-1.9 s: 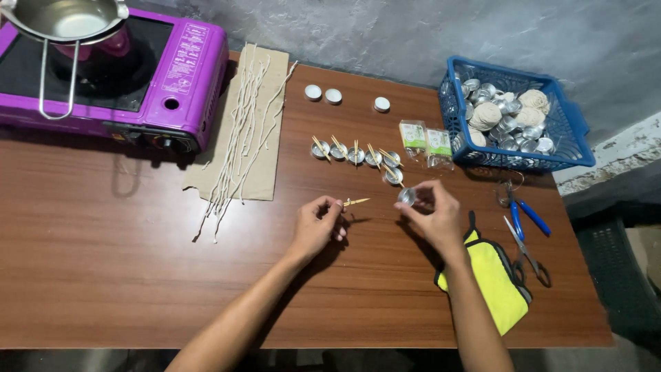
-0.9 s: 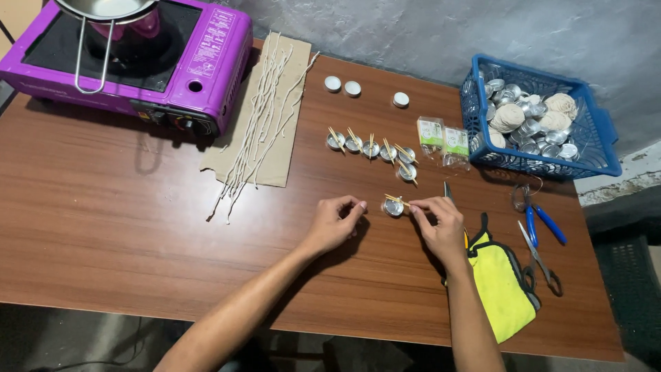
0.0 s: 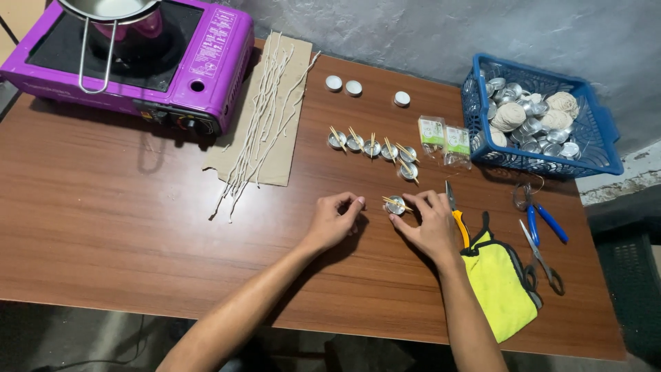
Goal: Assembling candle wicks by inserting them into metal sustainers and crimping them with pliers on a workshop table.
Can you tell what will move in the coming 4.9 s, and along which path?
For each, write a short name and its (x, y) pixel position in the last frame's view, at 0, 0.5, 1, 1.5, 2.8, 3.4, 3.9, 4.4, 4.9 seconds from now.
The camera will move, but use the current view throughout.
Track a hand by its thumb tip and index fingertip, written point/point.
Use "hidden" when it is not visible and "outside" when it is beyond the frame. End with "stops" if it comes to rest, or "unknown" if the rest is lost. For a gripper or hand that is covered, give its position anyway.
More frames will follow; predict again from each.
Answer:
aluminum tealight cup: (395, 206) (392, 180) (387, 172) (389, 171) stops
toothpick pair clamping a short wick: (398, 205) (394, 179) (389, 171) stops
right hand: (394, 216)/(406, 198) (389, 190)/(402, 177) (385, 180)/(401, 167) (386, 178)/(401, 165) (430, 227)/(450, 212) (431, 225)/(450, 211) (438, 227)/(454, 215) (540, 275)/(551, 276) (544, 276)/(551, 283)

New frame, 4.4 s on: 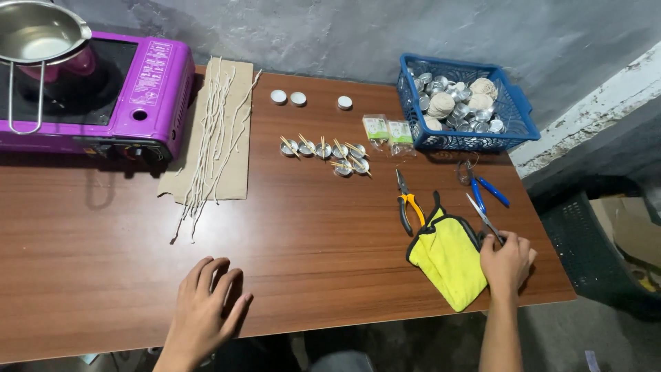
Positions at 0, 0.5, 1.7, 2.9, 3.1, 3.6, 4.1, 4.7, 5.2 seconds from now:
black-handled scissors: (487, 223) (489, 223) (501, 232) (482, 234) (474, 230) (471, 233) (502, 228) (362, 235) (352, 229)
long white wick string: hidden hidden hidden hidden hidden (217, 171) (255, 198) (270, 219) (274, 223)
left hand: (248, 296)/(239, 274) (251, 293)/(237, 275) (254, 293)/(240, 274) (230, 178)/(220, 177) (233, 170)/(222, 168) (224, 161)/(220, 162) (257, 202)/(255, 201) (281, 230)/(276, 218) (272, 226)/(281, 225)
right hand: (491, 237)/(501, 237) (495, 238)/(503, 243) (514, 253)/(514, 248) (504, 238)/(505, 235) (505, 240)/(507, 239) (474, 251)/(492, 247) (501, 249)/(506, 245) (362, 243)/(355, 266) (346, 237)/(345, 255)

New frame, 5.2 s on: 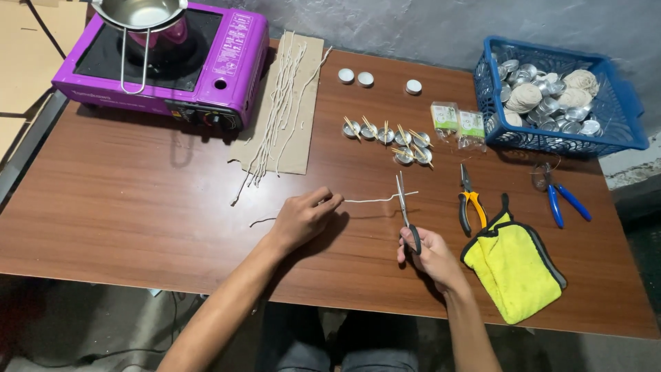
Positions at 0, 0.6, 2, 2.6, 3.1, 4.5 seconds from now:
black-handled scissors: (407, 219) (406, 219) (490, 221) (568, 243) hidden (566, 236)
long white wick string: (333, 202) (334, 198) (275, 168) (264, 158) (266, 160) (271, 156)
left hand: (331, 204)/(339, 204) (331, 203)/(337, 202) (282, 162)/(285, 160) (271, 148)/(270, 152) (301, 162)/(296, 165) (307, 166)/(303, 167)
right hand: (400, 226)/(397, 243) (399, 229)/(397, 243) (484, 245)/(487, 239) (558, 258)/(574, 261) (532, 213)/(531, 206) (447, 132)/(448, 130)

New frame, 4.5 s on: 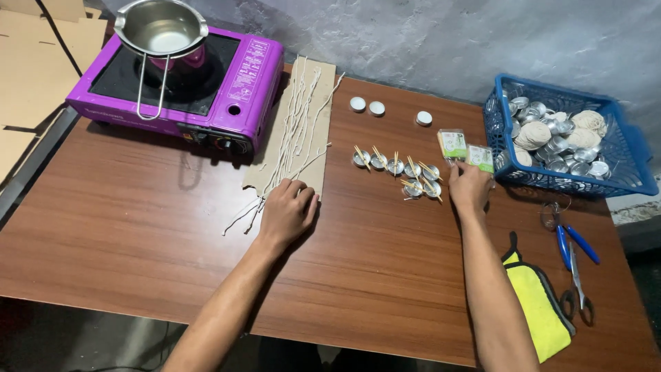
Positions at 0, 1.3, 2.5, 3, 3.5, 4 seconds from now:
clear toothpick packet with green label: (452, 146) (452, 147) (453, 160) stops
right hand: (455, 165)/(456, 162) (457, 183)/(453, 171) (456, 180)/(458, 178) (463, 182)/(460, 182) (461, 185)/(462, 183) (458, 182)/(463, 177)

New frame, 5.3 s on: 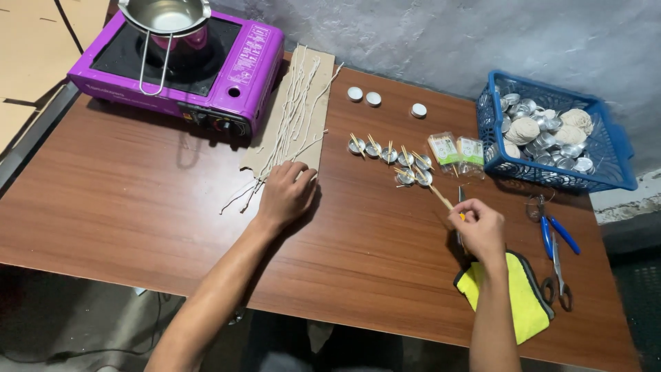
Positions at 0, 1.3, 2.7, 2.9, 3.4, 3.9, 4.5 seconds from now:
pair of wooden toothpicks: (443, 199) (373, 213) (375, 209) (376, 209) (389, 203) stops
left hand: (316, 182)/(315, 176) (362, 211)/(359, 210) (362, 209)/(361, 207) (364, 210)/(363, 208) (377, 201)/(378, 199) (378, 204)/(379, 205) (377, 207)/(379, 206)
right hand: (450, 218)/(453, 215) (379, 216)/(381, 213) (384, 213)/(382, 211) (387, 212)/(384, 211) (398, 205)/(395, 205) stops

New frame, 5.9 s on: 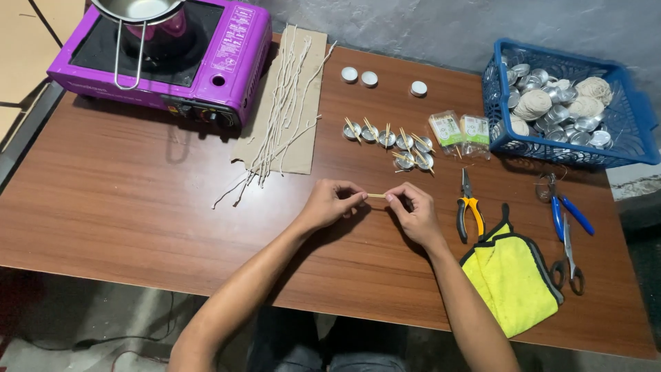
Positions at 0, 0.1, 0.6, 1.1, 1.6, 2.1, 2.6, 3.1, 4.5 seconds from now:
short white wick piece: (401, 170) (401, 170) (400, 171) (407, 184) (407, 185) (397, 190) (393, 190) (386, 194) (379, 196)
pair of wooden toothpicks: (376, 195) (377, 194) (372, 179) (374, 185) (376, 186) (378, 190) (377, 189) (379, 193) (374, 195)
left hand: (364, 196)/(367, 194) (363, 194)/(366, 192) (356, 183)/(358, 181) (357, 187)/(360, 186) (359, 189)/(363, 186) (361, 192)/(364, 189) (360, 191)/(363, 188) (363, 193)/(365, 188) (362, 196)/(367, 191)
right hand: (388, 194)/(384, 196) (391, 192)/(385, 193) (405, 189)/(398, 174) (415, 190)/(411, 178) (413, 185)/(409, 185) (401, 188)/(397, 187) (400, 189)/(397, 187) (387, 195)/(384, 191) (381, 198)/(375, 194)

